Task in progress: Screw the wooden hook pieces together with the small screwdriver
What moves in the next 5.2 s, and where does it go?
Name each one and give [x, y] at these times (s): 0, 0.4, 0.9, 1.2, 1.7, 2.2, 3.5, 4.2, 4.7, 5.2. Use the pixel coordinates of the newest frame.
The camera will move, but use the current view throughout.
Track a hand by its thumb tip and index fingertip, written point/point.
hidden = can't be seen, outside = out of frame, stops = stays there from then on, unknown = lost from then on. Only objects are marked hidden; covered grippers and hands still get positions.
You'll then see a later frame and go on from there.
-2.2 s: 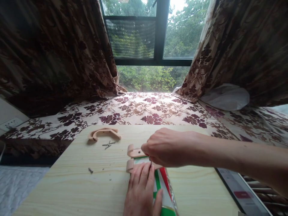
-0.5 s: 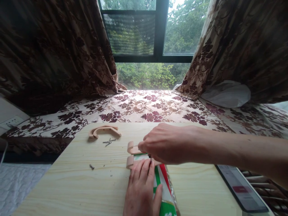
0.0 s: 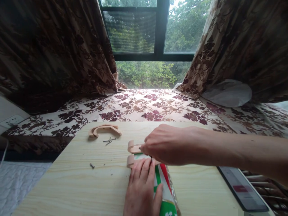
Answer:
small black-handled screwdriver: [151, 157] [152, 154] [152, 155] [152, 155] [159, 145] [166, 165] [158, 157] [151, 152] [148, 154] [150, 154]
right hand: [155, 150]/[154, 156] [156, 147]/[157, 153] [156, 147]/[156, 154] [157, 147]/[160, 153] [160, 149]/[167, 152] [169, 168]/[166, 172] [160, 158]/[167, 162] [153, 156]/[153, 161] [154, 152]/[150, 156] [154, 153]/[153, 156]

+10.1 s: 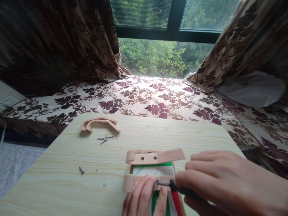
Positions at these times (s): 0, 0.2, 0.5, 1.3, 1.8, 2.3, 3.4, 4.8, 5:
small black-handled screwdriver: [177, 187] [167, 185] [165, 195] [164, 193] [163, 192] [163, 199] [166, 206] stops
right hand: [187, 188]/[192, 204] [182, 192]/[185, 208] [173, 189]/[171, 201] [166, 193]/[158, 195] [172, 188]/[172, 192] [169, 188]/[168, 194] [175, 193]/[169, 202] [175, 194]/[170, 201] [177, 194]/[175, 206]

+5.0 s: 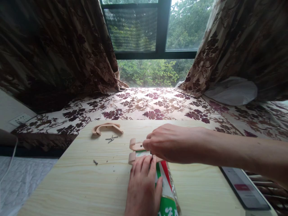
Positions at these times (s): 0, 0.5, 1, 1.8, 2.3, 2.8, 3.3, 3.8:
small black-handled screwdriver: [152, 155] [152, 155] [152, 155] [152, 155] [150, 154] [144, 169] [143, 165] [143, 166]
left hand: [157, 176]/[156, 159] [156, 175]/[156, 158] [156, 176]/[156, 159] [157, 176]/[157, 159] [156, 175]/[159, 162] [161, 196]/[154, 169] [156, 199]/[151, 172] [148, 200]/[148, 172]
right hand: [157, 148]/[156, 154] [157, 149]/[155, 155] [155, 149]/[153, 155] [156, 149]/[155, 155] [154, 150]/[156, 155] [150, 163]/[148, 171] [154, 162]/[151, 172] [149, 166]/[151, 172]

